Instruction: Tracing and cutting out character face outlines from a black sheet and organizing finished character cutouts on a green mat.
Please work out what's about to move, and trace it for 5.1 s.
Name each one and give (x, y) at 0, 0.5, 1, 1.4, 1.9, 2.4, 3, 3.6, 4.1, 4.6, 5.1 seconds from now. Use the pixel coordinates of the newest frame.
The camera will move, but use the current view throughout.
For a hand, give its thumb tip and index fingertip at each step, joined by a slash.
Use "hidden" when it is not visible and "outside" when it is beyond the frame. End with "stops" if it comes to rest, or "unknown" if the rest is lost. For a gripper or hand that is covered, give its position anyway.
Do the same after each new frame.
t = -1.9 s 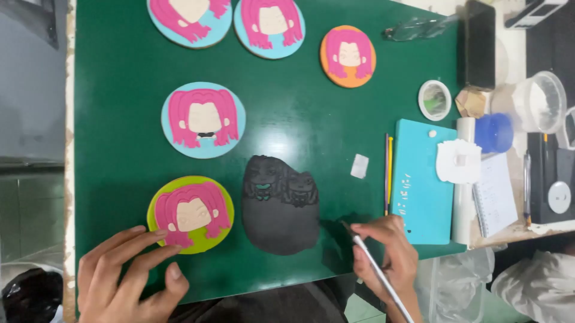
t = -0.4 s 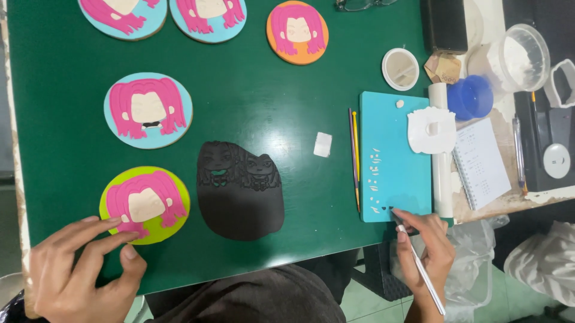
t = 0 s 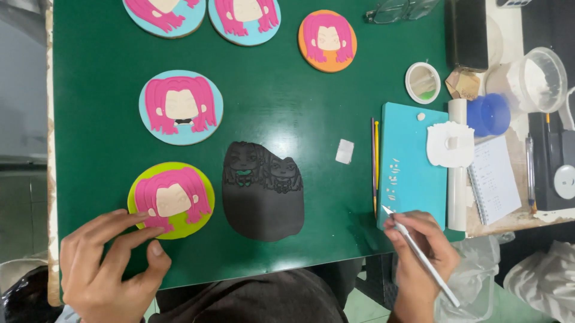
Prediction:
silver craft knife: (424, 260) (342, 166) (331, 155) (329, 158) (327, 156) (332, 165) (336, 176) (336, 174) (337, 176) (349, 177) (317, 226)
left hand: (152, 234)/(156, 229) (148, 235)/(154, 224) (150, 235)/(161, 225) (154, 239)/(164, 226) (158, 245)/(164, 229) (156, 242)/(165, 228) (160, 245)/(164, 230) (155, 241)/(164, 228) (160, 245)/(166, 232) (155, 242)/(163, 229) (153, 241)/(162, 229)
right hand: (388, 229)/(397, 219) (306, 168)/(296, 164) (301, 169)/(304, 156) (299, 170)/(302, 160) (296, 170)/(299, 158) (297, 172)/(302, 166) (297, 179)/(309, 172) (299, 176)/(307, 164) (300, 176)/(310, 166) (311, 178)/(321, 170) (296, 209)/(302, 204)

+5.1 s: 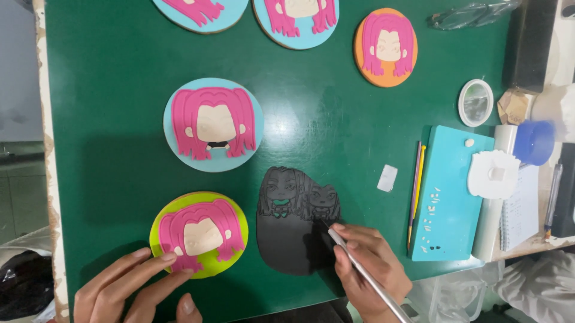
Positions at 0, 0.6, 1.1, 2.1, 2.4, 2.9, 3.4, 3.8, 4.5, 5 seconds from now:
silver craft knife: (367, 276) (359, 271) (359, 272) (382, 257) (384, 256) (390, 254) (406, 245) (397, 248) (395, 238) (395, 239)
right hand: (340, 252)/(348, 247) (334, 245)/(340, 246) (334, 243)/(338, 249) (345, 235)/(354, 230) (347, 234)/(355, 227) (353, 233)/(363, 231) (374, 227)/(366, 218) (357, 231)/(356, 225) (358, 225)/(357, 220) (357, 225)/(357, 221)

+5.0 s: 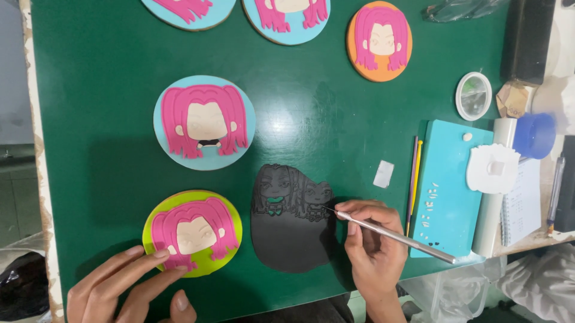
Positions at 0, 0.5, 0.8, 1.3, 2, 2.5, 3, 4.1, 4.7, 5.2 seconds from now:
silver craft knife: (392, 235) (393, 241) (387, 253) (384, 257) (382, 258) (357, 267) (354, 272) (355, 274) outside outside
lime green disc with pink-haired face: (192, 233) (192, 233) (192, 233) (192, 233) (192, 233) (192, 233) (192, 233) (197, 234) (197, 264) (193, 262)
small black collar cutout: hidden hidden hidden (315, 206) (315, 206) (315, 206) (315, 206) (320, 209) (204, 282) (208, 271)
left hand: (180, 288)/(187, 266) (179, 287)/(186, 267) (179, 287)/(185, 267) (182, 290)/(185, 267) (182, 290)/(183, 268) (182, 283)/(183, 263) (179, 279)/(182, 264) (200, 269)/(157, 228) (230, 292)/(174, 245) (204, 322)/(202, 293)
right hand: (353, 221)/(353, 217) (354, 224)/(355, 220) (346, 231)/(352, 225) (343, 231)/(352, 225) (340, 233)/(347, 227) (343, 245)/(340, 227) (333, 238)/(337, 230) (331, 239)/(326, 211) (225, 319)/(217, 282) (236, 296)/(237, 292)

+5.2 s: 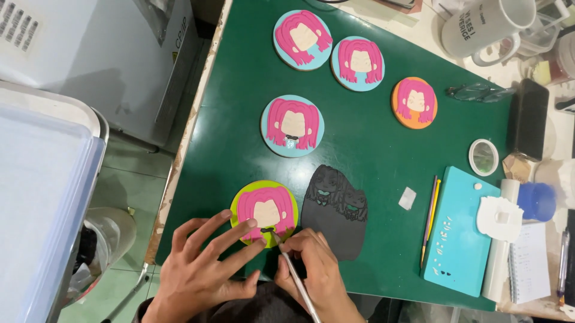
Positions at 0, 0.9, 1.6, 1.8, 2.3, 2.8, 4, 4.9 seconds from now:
silver craft knife: (297, 282) (297, 279) (317, 275) (306, 278) (309, 277) (307, 278) (483, 274) (416, 252)
left hand: (259, 266)/(262, 242) (260, 254)/(266, 230) (252, 270)/(258, 244) (254, 273)/(264, 244) (258, 268)/(269, 239) (259, 267)/(268, 239) (248, 247)/(234, 217) (249, 275)/(244, 247)
right hand: (283, 256)/(286, 251) (285, 251)/(286, 251) (301, 258)/(286, 239) (286, 257)/(276, 245) (293, 255)/(278, 243) (290, 255)/(275, 242) (467, 244)/(465, 241) (396, 228)/(400, 236)

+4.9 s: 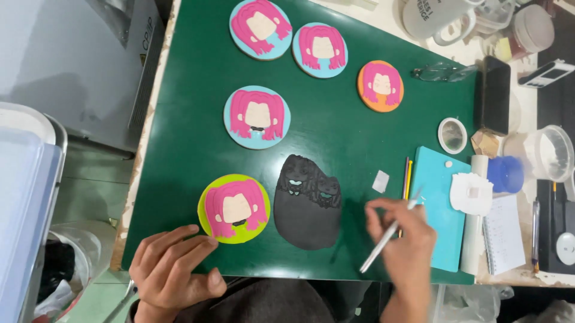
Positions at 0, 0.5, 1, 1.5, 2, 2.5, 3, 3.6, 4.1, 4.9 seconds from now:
silver craft knife: (390, 233) (261, 252) (257, 251) (266, 260) (266, 261) (266, 279) (260, 272) (260, 269) (259, 269) (332, 279)
left hand: (217, 272)/(212, 244) (205, 281)/(215, 253) (201, 278)/(213, 252) (205, 273)/(215, 245) (215, 262)/(221, 232) (225, 265)/(219, 242) (220, 270)/(216, 243) (221, 270)/(218, 246) (217, 268)/(215, 253) (208, 267)/(211, 257)
right hand: (370, 212)/(373, 219) (234, 231)/(234, 230) (235, 228)/(228, 224) (250, 235)/(236, 225) (249, 230)/(233, 221) (244, 255)/(250, 246) (240, 249)/(247, 249) (242, 249)/(245, 248) (243, 248)/(247, 249) (322, 269)/(300, 241)

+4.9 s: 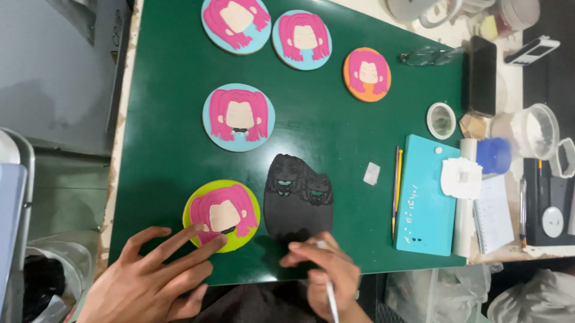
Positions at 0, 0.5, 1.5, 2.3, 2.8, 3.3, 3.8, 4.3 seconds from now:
silver craft knife: (329, 285) (453, 242) (435, 207) (262, 257) (265, 262) (262, 267) (265, 264) (446, 215)
left hand: (200, 281)/(202, 270) (195, 277)/(195, 269) (206, 278)/(202, 256) (211, 280)/(201, 260) (210, 280)/(195, 263) (210, 279)/(197, 262) (207, 281)/(200, 266) (205, 278)/(201, 258)
right hand: (318, 277)/(294, 247) (434, 216)/(433, 212) (415, 192)/(416, 197) (238, 236)/(236, 233) (254, 232)/(240, 232) (248, 238)/(236, 234) (250, 232)/(237, 230) (430, 193)/(433, 189)

